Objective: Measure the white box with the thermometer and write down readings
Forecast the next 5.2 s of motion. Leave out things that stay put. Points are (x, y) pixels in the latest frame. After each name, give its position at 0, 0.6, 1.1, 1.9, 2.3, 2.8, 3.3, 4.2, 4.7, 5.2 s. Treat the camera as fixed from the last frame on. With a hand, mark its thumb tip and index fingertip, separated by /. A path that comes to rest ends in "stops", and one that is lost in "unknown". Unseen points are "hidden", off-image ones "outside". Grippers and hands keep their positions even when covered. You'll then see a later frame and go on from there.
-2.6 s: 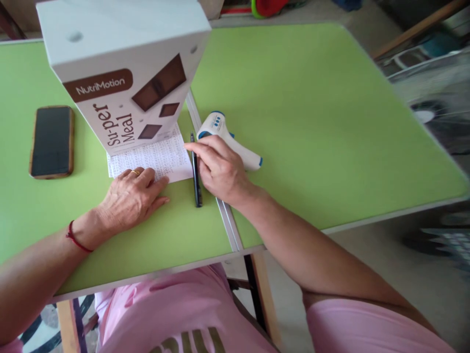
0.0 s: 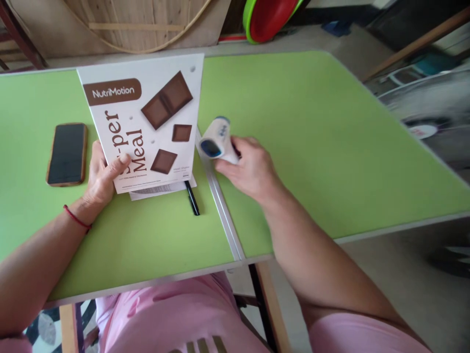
white NutriMotion Super Meal box: hidden (147, 126) (149, 127) (148, 127) (131, 106) (132, 105) (133, 92) (135, 94) stops
white and blue infrared thermometer: (222, 143) (177, 197) (175, 200) (174, 200) (223, 186) (218, 148) (221, 153) stops
black pen: (189, 193) (189, 193) (189, 193) (189, 193) (189, 193) (189, 193) (189, 193) (230, 183) (218, 191) (235, 176)
right hand: (212, 161)/(220, 153) (169, 219)/(170, 212) (166, 225)/(168, 219) (165, 230)/(167, 215) (199, 208)/(204, 200) (207, 165)/(217, 158) (194, 166)/(197, 160) (198, 173)/(194, 168) (194, 188)/(187, 180) (192, 175)/(193, 174)

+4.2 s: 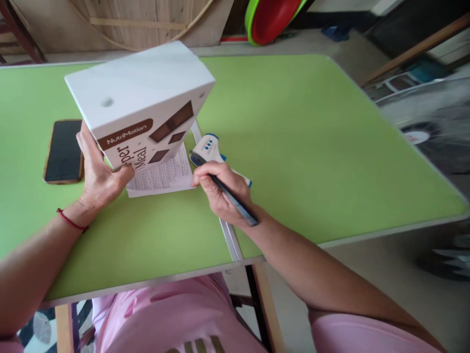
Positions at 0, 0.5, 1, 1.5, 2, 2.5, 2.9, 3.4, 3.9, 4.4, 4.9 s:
black pen: (228, 194) (216, 200) (233, 186) (221, 191) (220, 194) (222, 192) (221, 192) (222, 193) (228, 190) stops
right hand: (197, 183)/(193, 178) (193, 197)/(186, 188) (191, 183)/(192, 182) (185, 186)/(188, 192) (184, 187)/(188, 193) (185, 185)/(189, 192) (185, 186)/(190, 193) (186, 186)/(191, 193) stops

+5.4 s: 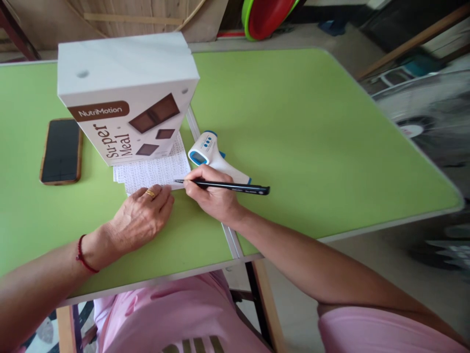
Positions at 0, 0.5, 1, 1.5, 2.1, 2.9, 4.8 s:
white NutriMotion Super Meal box: (131, 100) (131, 100) (129, 103) (137, 120) (140, 127) (145, 135) (129, 102)
white and blue infrared thermometer: (215, 159) (215, 159) (215, 159) (228, 149) (176, 199) (176, 200) (213, 159)
black pen: (222, 185) (193, 191) (182, 199) (182, 199) (182, 199) (182, 199) (147, 191)
left hand: (164, 204)/(168, 200) (148, 184)/(152, 172) (137, 147)/(114, 120) (124, 160)/(105, 143) unknown
right hand: (186, 180)/(188, 185) (189, 177)/(172, 170) (195, 171)/(182, 161) (205, 170)/(209, 161) (163, 222)/(174, 218) (162, 224)/(172, 220) (169, 185)/(155, 180)

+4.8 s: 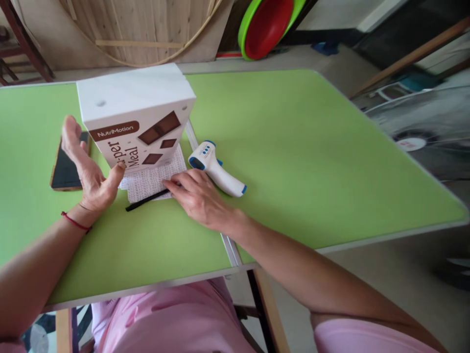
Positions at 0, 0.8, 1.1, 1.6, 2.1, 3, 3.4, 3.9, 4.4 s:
black pen: (152, 197) (227, 185) (217, 197) (213, 199) (214, 199) (215, 200) (215, 200) (219, 197) (220, 197)
left hand: (130, 165)/(97, 120) (157, 207)/(160, 209) (159, 206)/(165, 200) stops
right hand: (172, 191)/(159, 187) (183, 190)/(188, 190) (179, 191)/(186, 198) (176, 193)/(185, 200) (177, 193)/(186, 200) (179, 192)/(188, 199) (179, 193)/(189, 200) (183, 190)/(191, 198) (183, 191)/(193, 198)

